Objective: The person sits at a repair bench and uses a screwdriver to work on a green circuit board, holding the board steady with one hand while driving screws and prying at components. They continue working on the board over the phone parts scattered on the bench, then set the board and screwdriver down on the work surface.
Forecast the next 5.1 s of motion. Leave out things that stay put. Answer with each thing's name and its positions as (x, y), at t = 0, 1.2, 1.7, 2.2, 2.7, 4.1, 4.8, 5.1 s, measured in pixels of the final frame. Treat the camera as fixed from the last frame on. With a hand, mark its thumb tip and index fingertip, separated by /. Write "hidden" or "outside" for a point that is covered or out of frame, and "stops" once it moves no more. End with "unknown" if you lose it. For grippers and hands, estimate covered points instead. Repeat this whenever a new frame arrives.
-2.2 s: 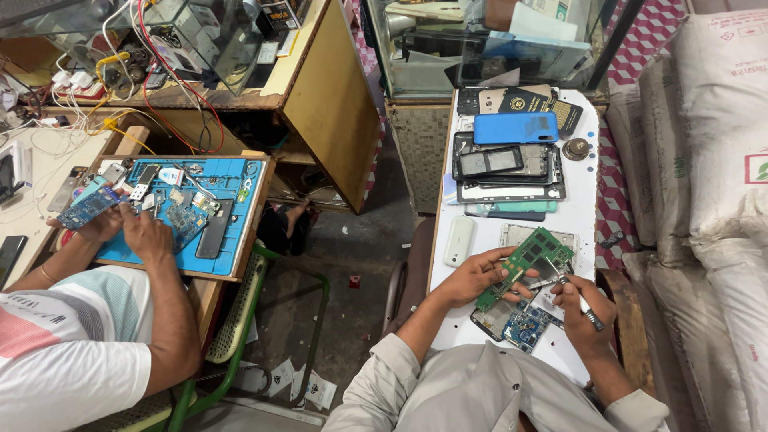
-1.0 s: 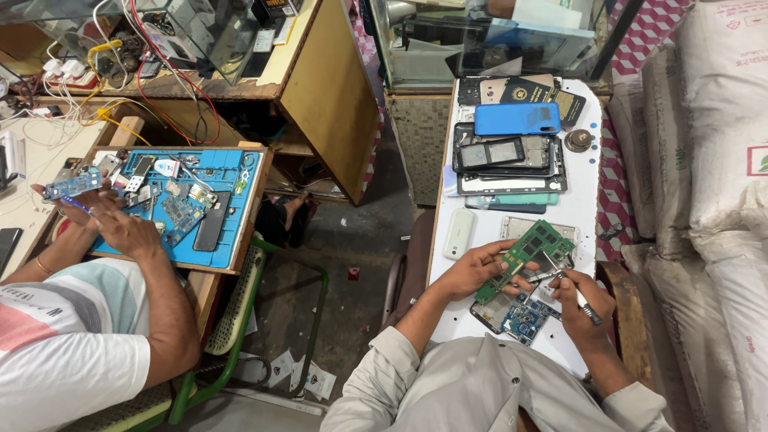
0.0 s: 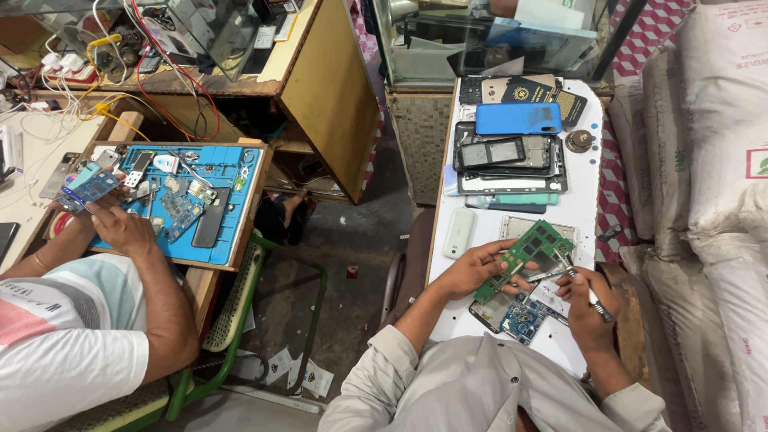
right hand: (577, 274)/(568, 272) (579, 274)/(569, 272) (568, 277)/(561, 273) (573, 275)/(564, 276) (579, 275)/(572, 272) (586, 277)/(585, 262) (567, 281)/(569, 266) (570, 280)/(571, 265)

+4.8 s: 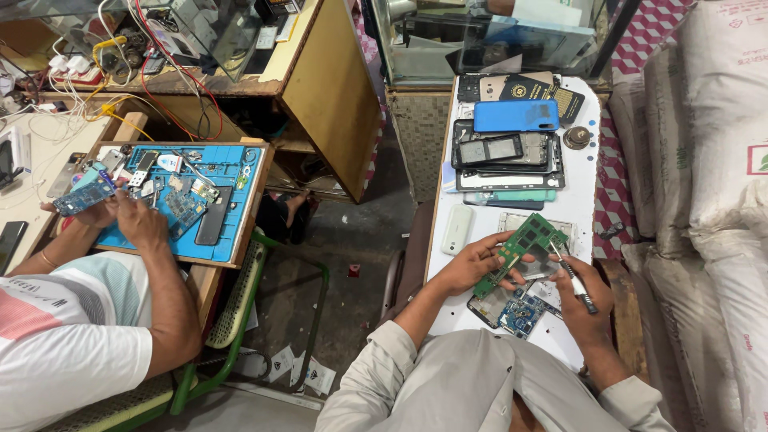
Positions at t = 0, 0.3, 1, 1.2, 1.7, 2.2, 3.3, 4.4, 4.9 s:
silver and black screwdriver: (574, 280) (576, 279) (591, 273) (594, 273) (583, 277) (584, 272) (582, 280) (576, 279) (575, 280)
right hand: (559, 272)/(561, 258) (562, 271)/(563, 256) (576, 265)/(577, 250) (579, 266)/(580, 250) (568, 271)/(571, 253) (568, 266)/(569, 249) (566, 270)/(564, 255) (562, 272)/(560, 258) (561, 272)/(559, 257)

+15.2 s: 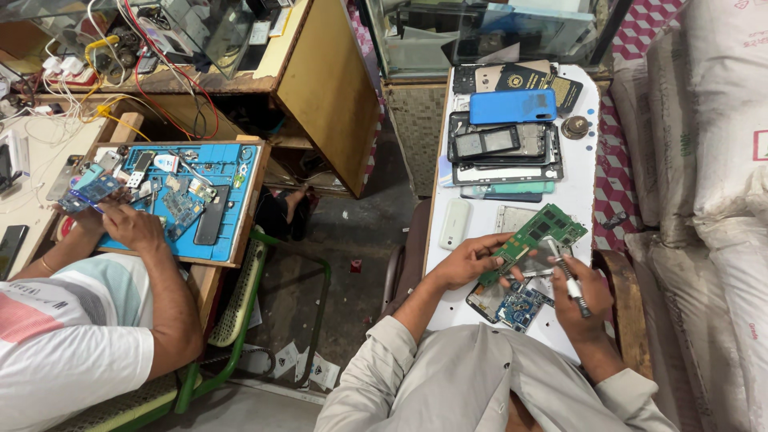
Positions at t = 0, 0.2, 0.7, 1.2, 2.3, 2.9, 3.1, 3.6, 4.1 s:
silver and black screwdriver: (570, 281) (564, 278) (549, 282) (550, 279) (543, 287) (552, 274) (546, 292) (541, 293) (545, 288)
right hand: (556, 270)/(564, 258) (551, 271)/(560, 261) (541, 278)/(543, 264) (542, 275)/(544, 264) (533, 281)/(531, 266) (545, 272)/(544, 257) (535, 284)/(534, 271) (530, 286)/(527, 271) (535, 282)/(535, 273)

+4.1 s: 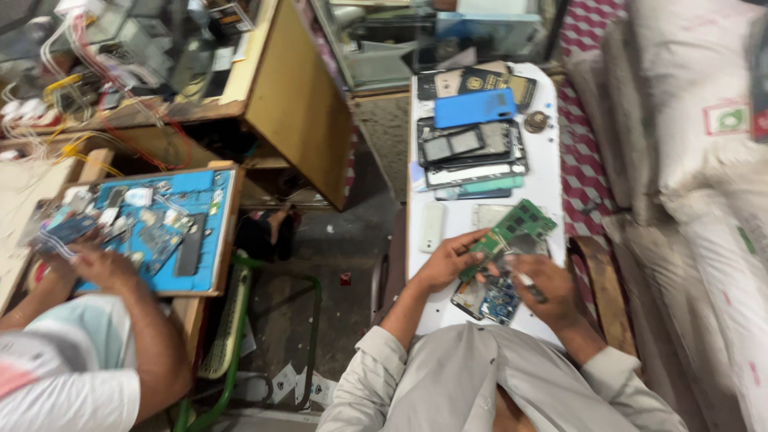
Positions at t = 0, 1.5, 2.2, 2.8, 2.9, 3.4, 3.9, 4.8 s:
silver and black screwdriver: (524, 277) (515, 271) (527, 250) (526, 251) (514, 263) (523, 259) (527, 257) (521, 267)
left hand: (482, 255)/(493, 231) (471, 250)/(484, 223) (471, 241)/(486, 219) stops
right hand: (515, 273)/(513, 264) (508, 271)/(505, 257) (519, 249)/(518, 236) (517, 248)/(516, 233) (506, 258)/(504, 245) (513, 254)/(512, 239) (520, 253)/(519, 238) (511, 259)/(509, 246)

